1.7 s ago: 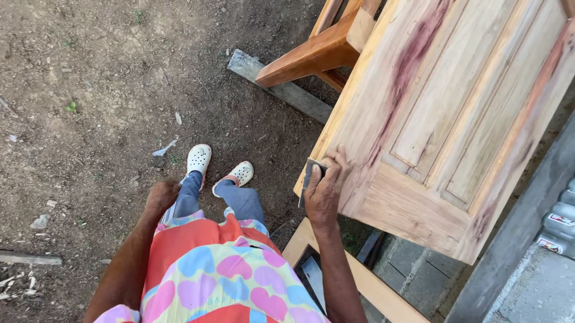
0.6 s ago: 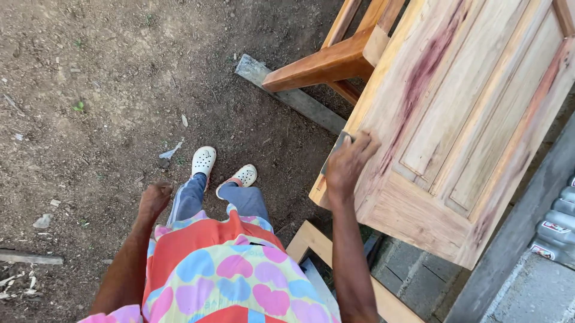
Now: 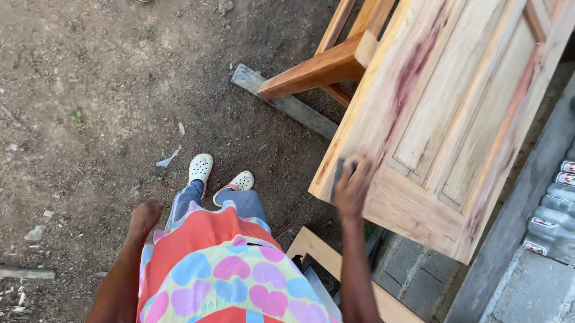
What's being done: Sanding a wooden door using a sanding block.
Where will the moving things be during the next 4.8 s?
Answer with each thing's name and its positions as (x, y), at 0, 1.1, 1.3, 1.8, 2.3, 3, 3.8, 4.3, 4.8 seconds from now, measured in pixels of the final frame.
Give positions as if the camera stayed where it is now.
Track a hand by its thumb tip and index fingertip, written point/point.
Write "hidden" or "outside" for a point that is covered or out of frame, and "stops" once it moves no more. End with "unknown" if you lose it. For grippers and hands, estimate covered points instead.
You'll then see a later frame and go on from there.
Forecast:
dark gray sandpaper block: (342, 173) (326, 163) (340, 129) (340, 148) (354, 115) (328, 155) (321, 177) (359, 101) (320, 182)
left hand: (162, 199)/(161, 202) (168, 196)/(166, 194) (174, 180)/(172, 178) (166, 190)/(164, 189) (177, 176)/(176, 176) (156, 198)/(155, 197) (158, 194)/(156, 193) (182, 169)/(180, 168) (163, 194)/(163, 193)
right hand: (350, 162)/(362, 154) (331, 153)/(343, 145) (344, 124)/(356, 117) (355, 132)/(368, 124) (360, 109)/(373, 101) (336, 147)/(353, 136) (327, 167)/(332, 162) (372, 88)/(379, 85) (327, 173)/(336, 164)

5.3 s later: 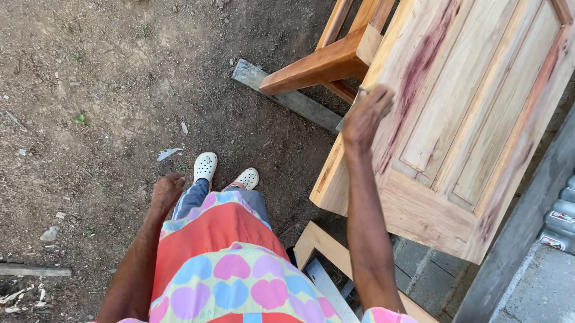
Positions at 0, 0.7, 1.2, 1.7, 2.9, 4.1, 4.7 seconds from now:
dark gray sandpaper block: (354, 107) (351, 107) (332, 155) (336, 158) (342, 116) (351, 170) (339, 116)
left hand: (184, 178)/(184, 176) (172, 191)/(171, 189) (157, 209)/(155, 208) (161, 204)/(162, 202) (164, 192)/(164, 190) (155, 202)/(153, 200) (165, 187)/(163, 180)
right hand: (365, 94)/(372, 88) (368, 82)/(381, 72) (347, 134)/(356, 126) (354, 136)/(357, 132) (358, 93)/(371, 82) (355, 148)/(361, 153) (341, 108)/(360, 99)

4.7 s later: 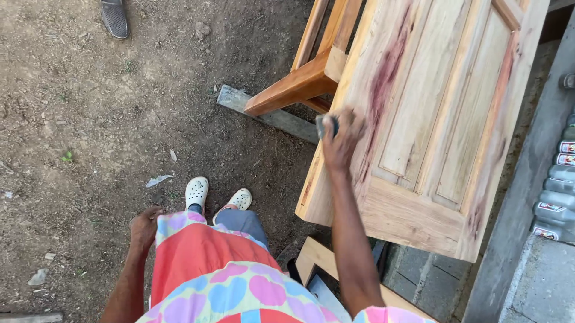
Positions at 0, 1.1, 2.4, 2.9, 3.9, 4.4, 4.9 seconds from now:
dark gray sandpaper block: (325, 126) (337, 106) (300, 185) (342, 99) (351, 130) (355, 146) hidden
left hand: (164, 212)/(162, 206) (158, 215)/(155, 214) (146, 219)/(146, 222) (156, 201)/(156, 200) (170, 212)/(166, 209) (177, 281)/(172, 279) (177, 285)/(173, 283)
right hand: (326, 118)/(343, 108) (337, 102)/(347, 99) (300, 177)/(310, 166) (344, 91)/(354, 91) (352, 133)/(356, 118) (354, 144)/(357, 122) (365, 93)/(367, 84)

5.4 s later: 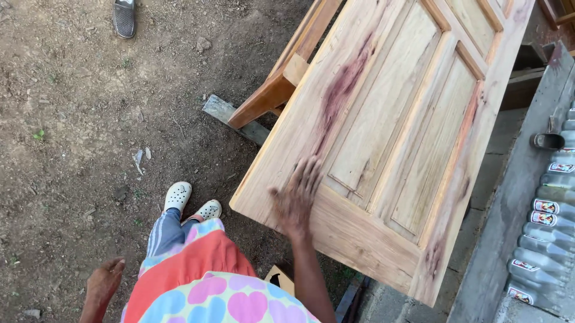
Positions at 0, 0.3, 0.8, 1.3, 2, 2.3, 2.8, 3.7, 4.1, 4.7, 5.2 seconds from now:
dark gray sandpaper block: hidden hidden hidden (279, 186) hidden hidden hidden hidden (310, 154) (338, 94) hidden
left hand: (126, 260)/(123, 258) (130, 251)/(130, 250) (132, 252)/(126, 251) (145, 224)/(145, 224) (145, 223)/(143, 224) (145, 229)/(143, 229) (206, 186)/(211, 179) (252, 189)/(246, 168) (249, 192)/(243, 171) (252, 189)/(245, 165) (251, 192)/(243, 169)
right hand: (267, 188)/(306, 158) (307, 126)/(338, 105) (340, 57)/(370, 54) (250, 217)/(289, 174) (311, 97)/(342, 78) (332, 58)/(363, 60) (256, 215)/(289, 174) (334, 62)/(363, 55) (288, 178)/(318, 143) (330, 106)/(347, 80) (341, 62)/(368, 51)

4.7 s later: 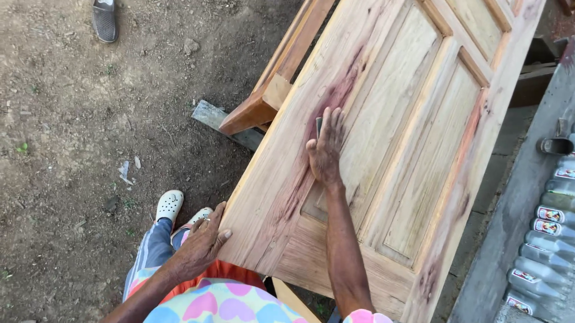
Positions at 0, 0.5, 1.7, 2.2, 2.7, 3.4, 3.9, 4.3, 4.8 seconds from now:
dark gray sandpaper block: (320, 127) hidden hidden hidden hidden (280, 199) (278, 188) (276, 179) (274, 169)
left hand: (229, 233)/(222, 203) (227, 238)/(219, 209) (229, 229)/(222, 202) (227, 233)/(219, 205) (227, 233)/(220, 205) (223, 233)/(218, 205) (157, 233)/(153, 227) (114, 277)/(111, 279) (139, 222)/(133, 219)
right hand: (310, 143)/(331, 109) (324, 85)/(356, 69) (337, 73)/(360, 60) (270, 202)/(293, 165) (298, 148)/(319, 119) (247, 236)/(276, 182) (312, 114)/(338, 84) (288, 112)/(323, 87) (254, 204)/(281, 152)

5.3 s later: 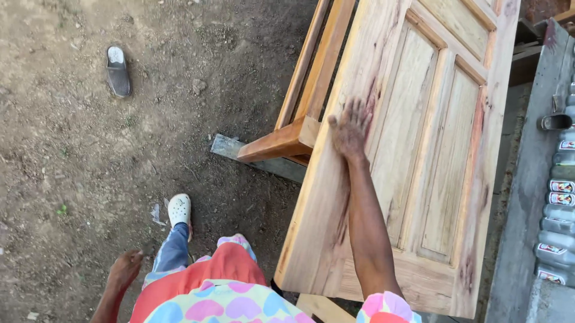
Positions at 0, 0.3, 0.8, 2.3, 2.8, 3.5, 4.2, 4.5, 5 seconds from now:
dark gray sandpaper block: hidden hidden hidden hidden hidden hidden (330, 86) (336, 56) (319, 100)
left hand: (145, 248)/(140, 246) (128, 233)/(128, 237) (144, 232)/(144, 231) (150, 232)/(145, 232) (160, 228)/(155, 225) (163, 230)/(156, 226) (168, 228)/(159, 228) (164, 230)/(154, 230) (159, 230)/(152, 228)
right hand: (328, 118)/(350, 94) (303, 164)/(333, 138) (255, 222)/(299, 193) (301, 105)/(328, 83) (273, 241)/(304, 206) (284, 168)/(312, 140) (314, 95)/(339, 75) (318, 60)/(344, 46) (303, 106)/(330, 88)

